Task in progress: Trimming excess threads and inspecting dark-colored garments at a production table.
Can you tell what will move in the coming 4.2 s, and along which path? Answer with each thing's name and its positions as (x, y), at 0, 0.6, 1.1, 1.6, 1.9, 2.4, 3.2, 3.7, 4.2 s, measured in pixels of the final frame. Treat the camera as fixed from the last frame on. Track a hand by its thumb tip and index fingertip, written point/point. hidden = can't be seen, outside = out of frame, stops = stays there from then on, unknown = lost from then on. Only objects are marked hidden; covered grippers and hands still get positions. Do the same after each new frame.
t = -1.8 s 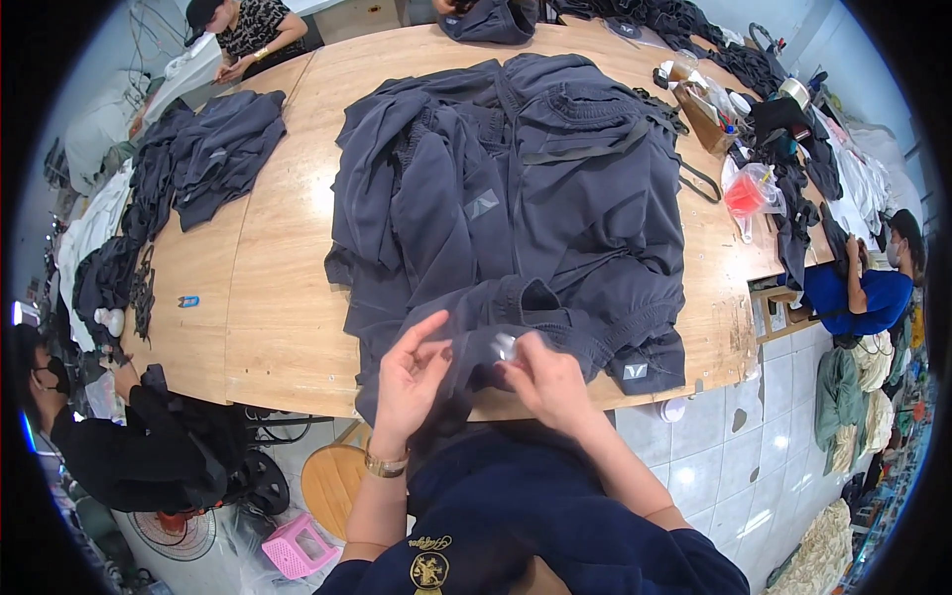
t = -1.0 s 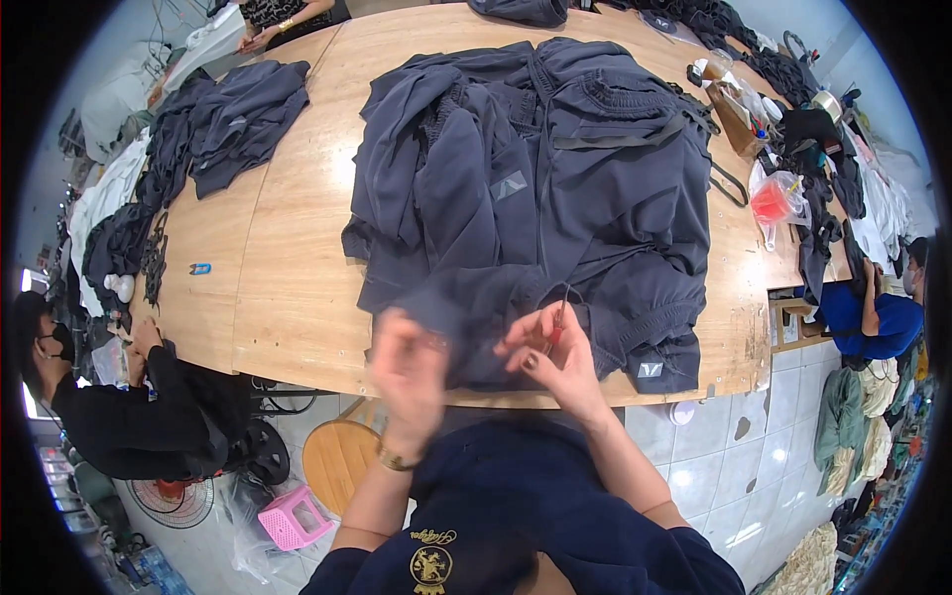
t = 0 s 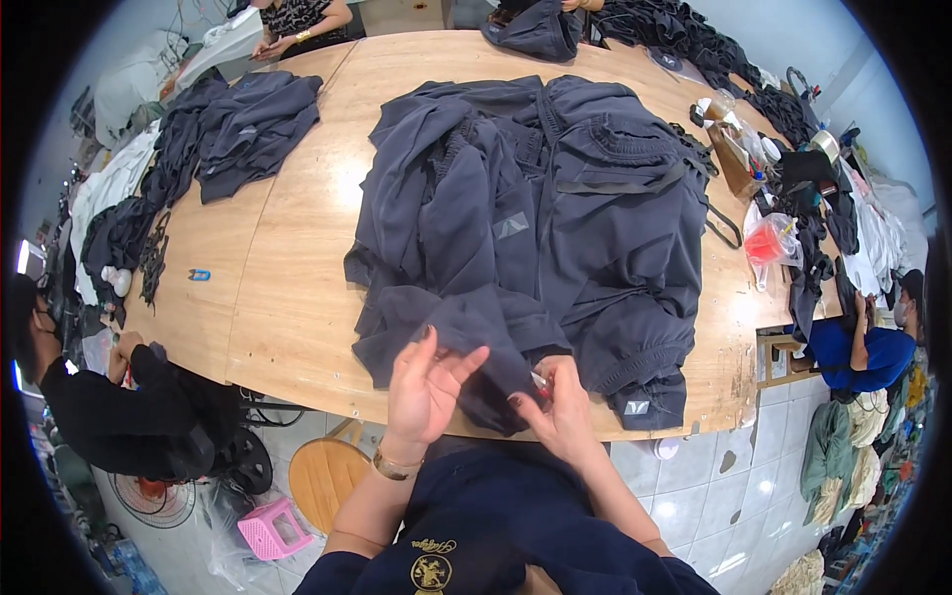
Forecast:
red-handled thread snips: (543, 384) (510, 367) (508, 367) stops
left hand: (418, 330)/(445, 325) (461, 360)/(473, 350) (468, 365)/(473, 351) (464, 369)/(464, 356) stops
right hand: (523, 388)/(545, 382) (497, 374)/(520, 373) stops

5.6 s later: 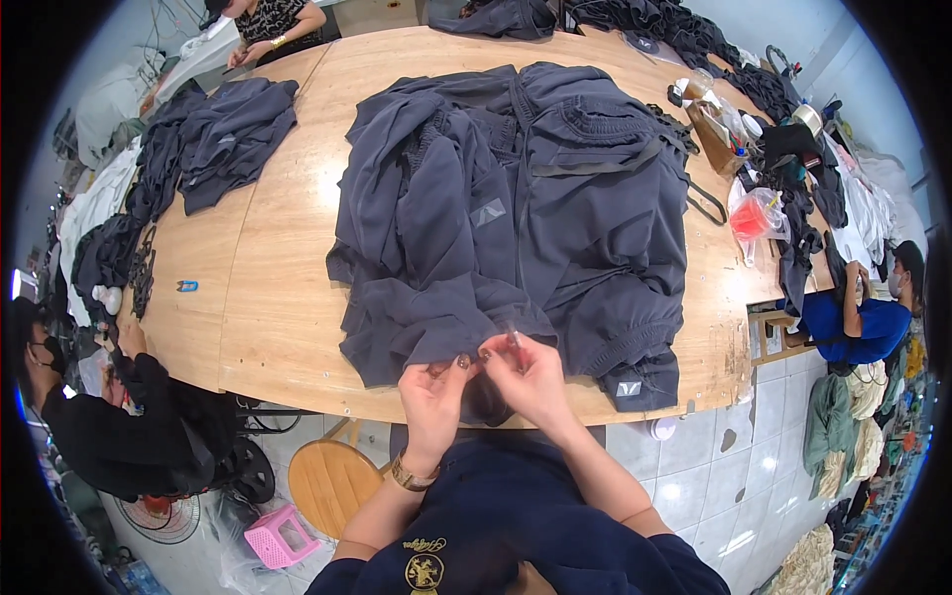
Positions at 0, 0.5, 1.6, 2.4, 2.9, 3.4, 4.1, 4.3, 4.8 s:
red-handled thread snips: (515, 348) (531, 335) (491, 359) (505, 349) (513, 353) (498, 358) (510, 340) (515, 341) (495, 357)
right hand: (486, 351)/(482, 349) (500, 351)/(493, 357) (482, 371)/(501, 361) (489, 361)/(507, 354) (490, 356)/(500, 347) (484, 361)/(485, 345) (493, 356)/(489, 354) (496, 352)/(498, 351) (486, 370)/(505, 360)

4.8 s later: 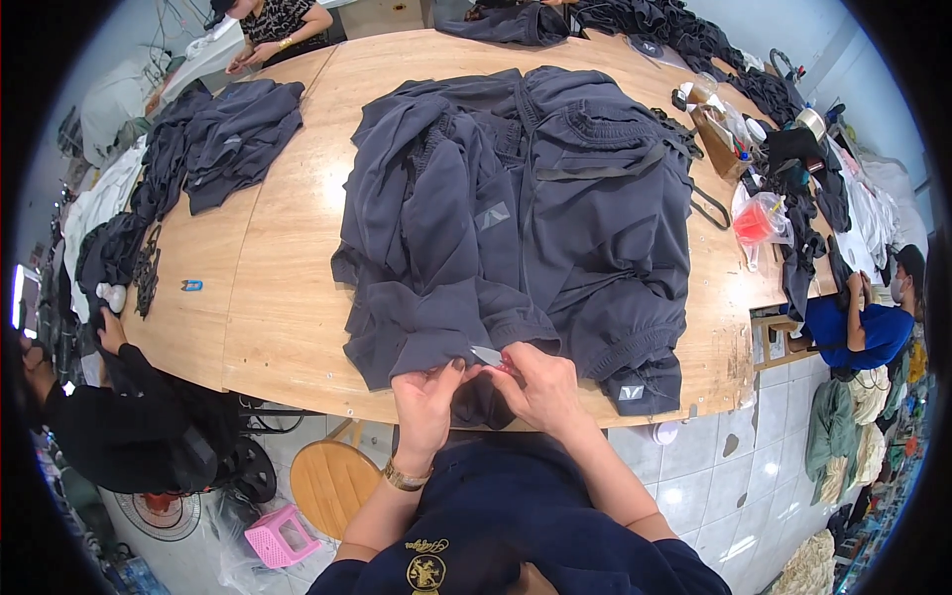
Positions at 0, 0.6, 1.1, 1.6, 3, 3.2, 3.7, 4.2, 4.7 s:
dark gray shorts: (454, 335) (453, 334) (453, 334) (452, 340) (462, 358) stops
red-handled thread snips: (498, 360) (504, 360) (496, 355) (521, 328) (517, 328) (504, 357) stops
left hand: (457, 360)/(458, 346) (455, 360)/(456, 345) (457, 362)/(458, 346) (448, 375)/(438, 348) (434, 328)/(442, 327) (436, 324)/(447, 326) (449, 330)/(450, 332) (453, 329)/(453, 334) (465, 331)/(463, 337)
right hand: (490, 373)/(508, 363) (491, 372)/(511, 364) (486, 366)/(507, 362) (492, 347)/(503, 334) (517, 339)/(528, 336) (502, 374)/(523, 360) stops

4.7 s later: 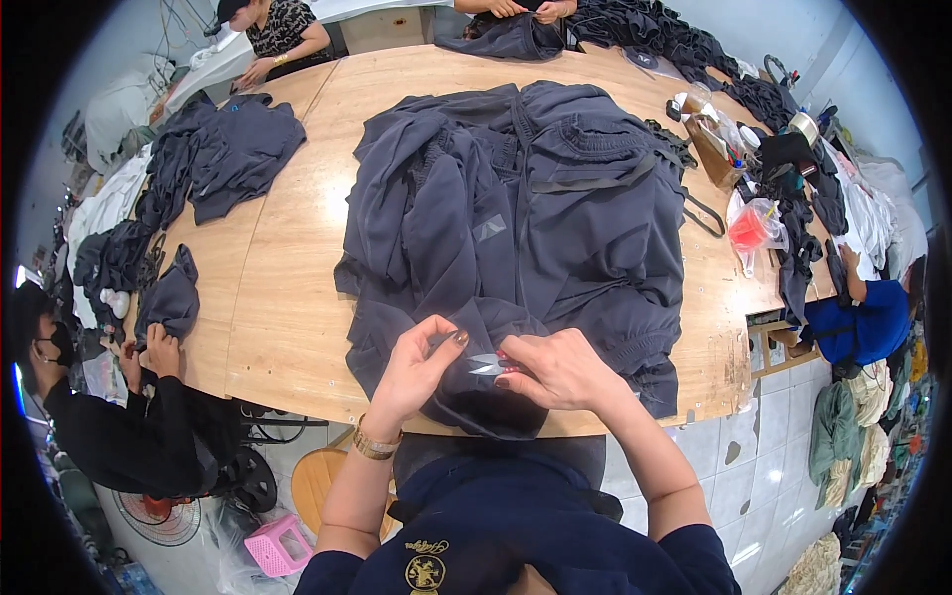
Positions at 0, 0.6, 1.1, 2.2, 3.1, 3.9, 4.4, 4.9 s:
dark gray shorts: (461, 369) (463, 368) (464, 369) (463, 364) (453, 360) (460, 360) (459, 360) (462, 348)
red-handled thread snips: (497, 364) (505, 359) (501, 368) (502, 354) (494, 341) (546, 321) (597, 320) (611, 276)
left hand: (463, 338)/(461, 344) (461, 333)/(459, 340) (475, 338)/(467, 343) (458, 325)/(458, 331) (443, 321)/(449, 307) (419, 340)/(391, 322) (428, 400)/(439, 380) (389, 340)/(404, 318)
right hand: (502, 381)/(516, 359) (509, 376)/(530, 355) (504, 383)/(523, 360) (502, 367)/(523, 356) (486, 349)/(490, 329) (513, 347)/(533, 340) (568, 327)/(575, 325) (567, 279)/(585, 287)

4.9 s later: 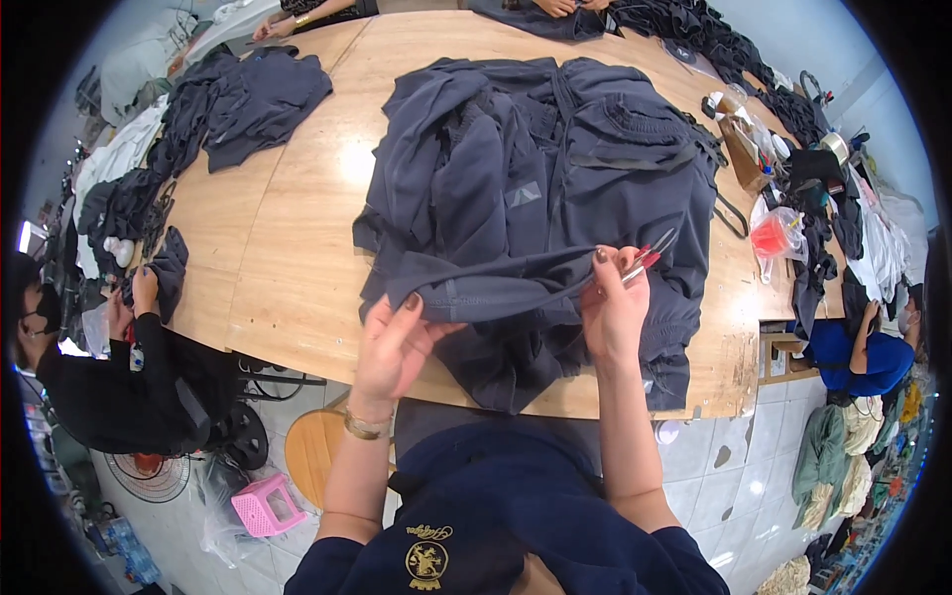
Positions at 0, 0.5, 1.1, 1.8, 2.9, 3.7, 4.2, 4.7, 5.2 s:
dark gray shorts: (488, 315) (475, 319) (471, 309) (466, 310) (503, 319) (526, 324) (522, 335) stops
red-handled thread snips: (646, 259) (502, 310) (494, 315) (566, 244) (538, 302) (576, 297) (574, 292) (525, 335) (568, 295)
left hand: (412, 299)/(430, 277) (450, 311)/(441, 288) (456, 314)/(452, 290) (361, 284)/(368, 271) (503, 366)/(504, 341) (471, 304)/(466, 275) (492, 315)/(493, 324) (483, 308)/(486, 315) (478, 325)/(499, 326)
right hand: (601, 256)/(618, 267) (491, 327)/(523, 321) (485, 333)/(515, 325) (541, 261)/(558, 251) (504, 333)/(525, 315) (539, 322)/(560, 319) (541, 329)/(555, 318) (507, 347)/(538, 334) (531, 321)/(552, 319)

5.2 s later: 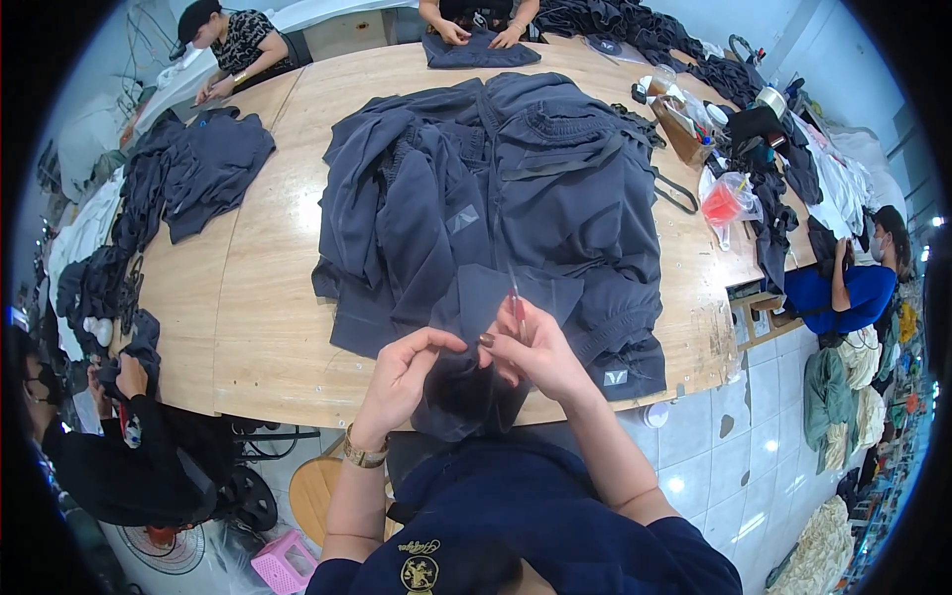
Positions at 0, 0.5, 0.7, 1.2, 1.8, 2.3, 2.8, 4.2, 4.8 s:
red-handled thread snips: (516, 305) (512, 285) (494, 320) (466, 337) (453, 345) (476, 314) (515, 288) (483, 337) (492, 316)
left hand: (438, 349)/(457, 347) (447, 340)/(447, 340) (435, 323)/(441, 329) (431, 320)/(439, 330) (435, 325)/(441, 336) (426, 314)/(439, 303) (451, 348)/(453, 339) (454, 352)/(457, 345) (433, 320)/(441, 318)
right hand: (485, 336)/(505, 330) (494, 307)/(498, 317) (489, 335)/(504, 337) (465, 348)/(483, 337) (454, 359)/(479, 345) (458, 331)/(468, 333) (475, 320)/(500, 313) (488, 357)/(507, 334) (482, 336)/(502, 326)

